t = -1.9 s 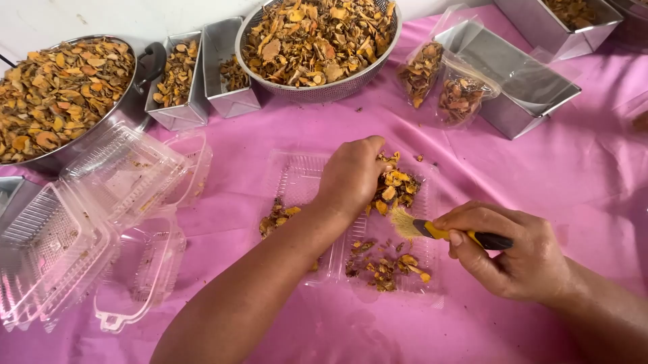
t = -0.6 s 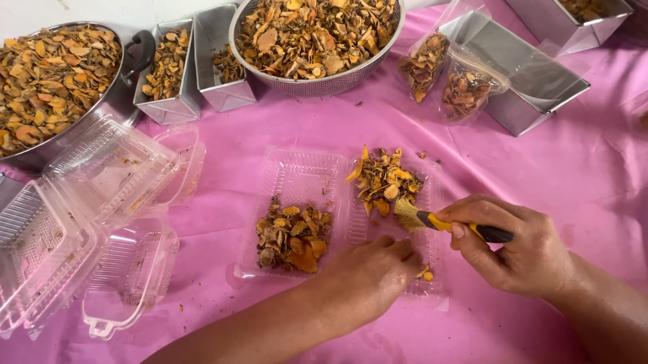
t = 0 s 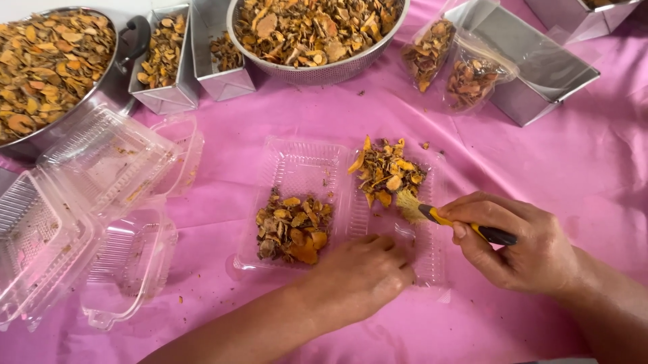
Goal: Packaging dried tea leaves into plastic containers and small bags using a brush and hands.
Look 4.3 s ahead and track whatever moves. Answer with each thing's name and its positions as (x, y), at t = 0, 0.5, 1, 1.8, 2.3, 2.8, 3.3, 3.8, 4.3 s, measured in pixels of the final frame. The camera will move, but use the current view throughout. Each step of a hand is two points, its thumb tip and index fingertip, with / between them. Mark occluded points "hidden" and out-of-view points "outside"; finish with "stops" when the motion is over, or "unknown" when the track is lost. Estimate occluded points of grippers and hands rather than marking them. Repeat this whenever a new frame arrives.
yellow and black paintbrush: (451, 219) (449, 224) (447, 223) (444, 221) (455, 218) (470, 242) (458, 232) (447, 241) (445, 236)
handful of dried orange-brown pieces: hidden (391, 269) (390, 267) (388, 257) (387, 252) (369, 222) (386, 177) (406, 145) hidden
left hand: (389, 277)/(393, 282) (370, 268)/(395, 266) (371, 275)/(405, 280) (374, 277)/(401, 282) (408, 249)/(398, 248) (378, 221)/(381, 206) (390, 180)/(393, 170) (403, 152)/(410, 142) (413, 155)/(411, 163)
right hand: (460, 230)/(445, 214) (458, 238)/(444, 223) (457, 238)/(443, 221) (452, 240)/(442, 223) (469, 228)/(452, 210) (510, 249)/(482, 232) (476, 240)/(454, 222) (456, 261)/(440, 241) (457, 250)/(440, 232)

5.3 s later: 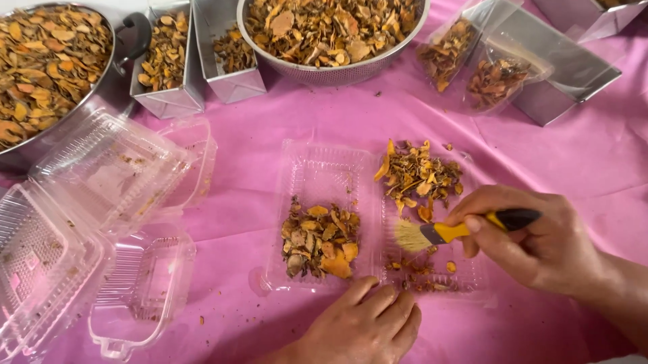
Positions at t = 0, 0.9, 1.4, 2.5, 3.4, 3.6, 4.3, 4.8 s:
yellow and black paintbrush: (462, 229) (494, 223) (469, 240) (473, 195) (491, 141) (465, 154) (481, 222) (452, 231)
right hand: (471, 225)/(450, 213) (515, 229)/(485, 233) (489, 250)/(458, 256) (499, 210)/(464, 200) (514, 168)/(499, 157) (486, 183)/(468, 167) (506, 208)/(489, 208) (532, 182)/(512, 160)

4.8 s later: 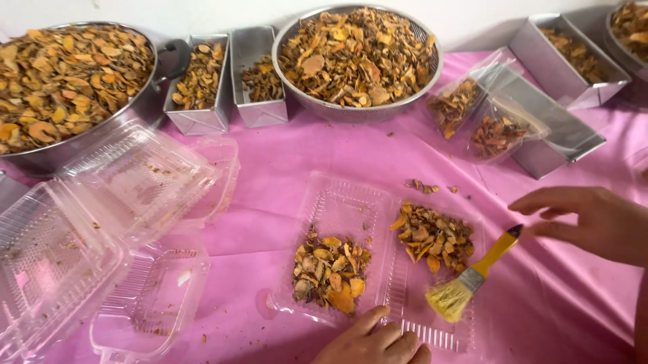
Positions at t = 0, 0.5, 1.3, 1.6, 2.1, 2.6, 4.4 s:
open clear clamshell container holding dried pieces: (387, 258) (387, 258) (387, 258) (387, 258) (387, 258) (387, 258) (399, 269)
right hand: (531, 231)/(512, 209) (443, 190)/(427, 180) (438, 193)/(430, 198) (451, 193)/(445, 193) (459, 196)/(453, 202) (459, 194)/(451, 194) (402, 272)/(375, 256)

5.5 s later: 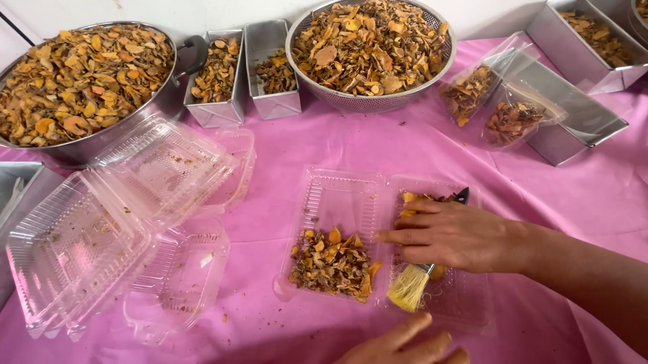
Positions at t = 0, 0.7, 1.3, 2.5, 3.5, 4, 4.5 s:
yellow and black paintbrush: (427, 255) (436, 211) (461, 187) (523, 202) (511, 226) (538, 205) (502, 241)
left hand: outside/(468, 363) (436, 326)/(446, 315) (432, 330)/(444, 316) (432, 331)/(445, 310) (434, 327)/(449, 310) (437, 328)/(453, 314) (434, 340)/(449, 312)
right hand: (428, 248)/(400, 257) (436, 224)/(412, 201) (456, 201)/(444, 190) (521, 202)/(513, 217) (499, 224)/(483, 238) (513, 204)/(515, 229) (498, 241)/(479, 260)

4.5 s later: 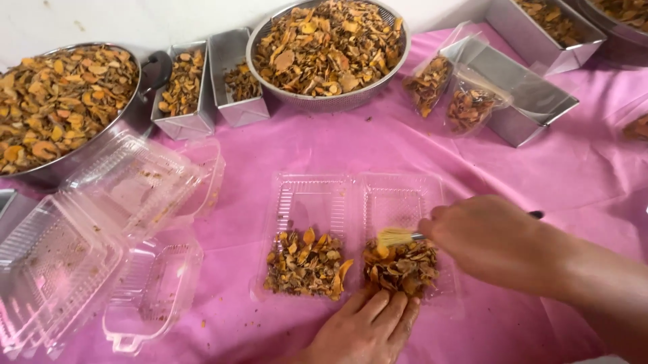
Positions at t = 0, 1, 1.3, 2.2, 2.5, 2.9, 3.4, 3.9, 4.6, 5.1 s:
yellow and black paintbrush: (454, 227) (430, 186) (435, 186) (447, 184) (447, 185) (454, 194) (474, 171) (484, 181) (476, 185) (468, 181)
small dried brown slice: hidden hidden hidden hidden hidden (399, 239) (373, 183) (386, 190) (340, 181) (354, 188)
left hand: (400, 326)/(414, 299) (382, 263)/(392, 257) (385, 255)/(388, 255) (379, 266)/(394, 279) (380, 262)/(417, 235) (402, 244)/(407, 239) (371, 189)/(373, 181) (383, 193)/(386, 186) (342, 182)/(342, 185) (288, 200)/(307, 191)
right hand: (458, 228)/(443, 248) (424, 189)/(414, 178) (423, 192)/(419, 180) (440, 189)/(425, 178) (433, 191)/(421, 180) (442, 198)/(421, 189) (472, 166)/(441, 155) (451, 180)/(439, 173) (448, 196)/(429, 189) (443, 191)/(427, 184)

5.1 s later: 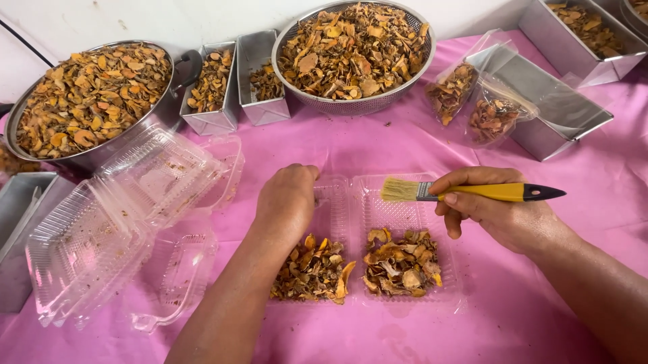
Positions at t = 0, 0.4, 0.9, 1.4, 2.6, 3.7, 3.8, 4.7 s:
yellow and black paintbrush: (470, 192) (483, 190) (490, 183) (410, 249) (413, 255) stops
empty clear plastic bag: hidden hidden hidden hidden outside (378, 148) (385, 147) (358, 166)
small dried brown slice: (359, 192) (370, 198) (382, 205) hidden hidden hidden hidden hidden
left hand: (293, 199)/(313, 191) (305, 202)/(313, 206) (376, 208)/(372, 205) (272, 224)/(326, 177) (335, 227)/(350, 198) (317, 148)/(327, 158) (320, 148)/(328, 164) (369, 207)/(335, 109)
right hand: (447, 200)/(432, 192) (451, 195)/(436, 188) (457, 188)/(444, 179) (442, 259)/(392, 247) outside (438, 134)/(426, 134) (429, 121)/(433, 138) (392, 179)/(407, 134)

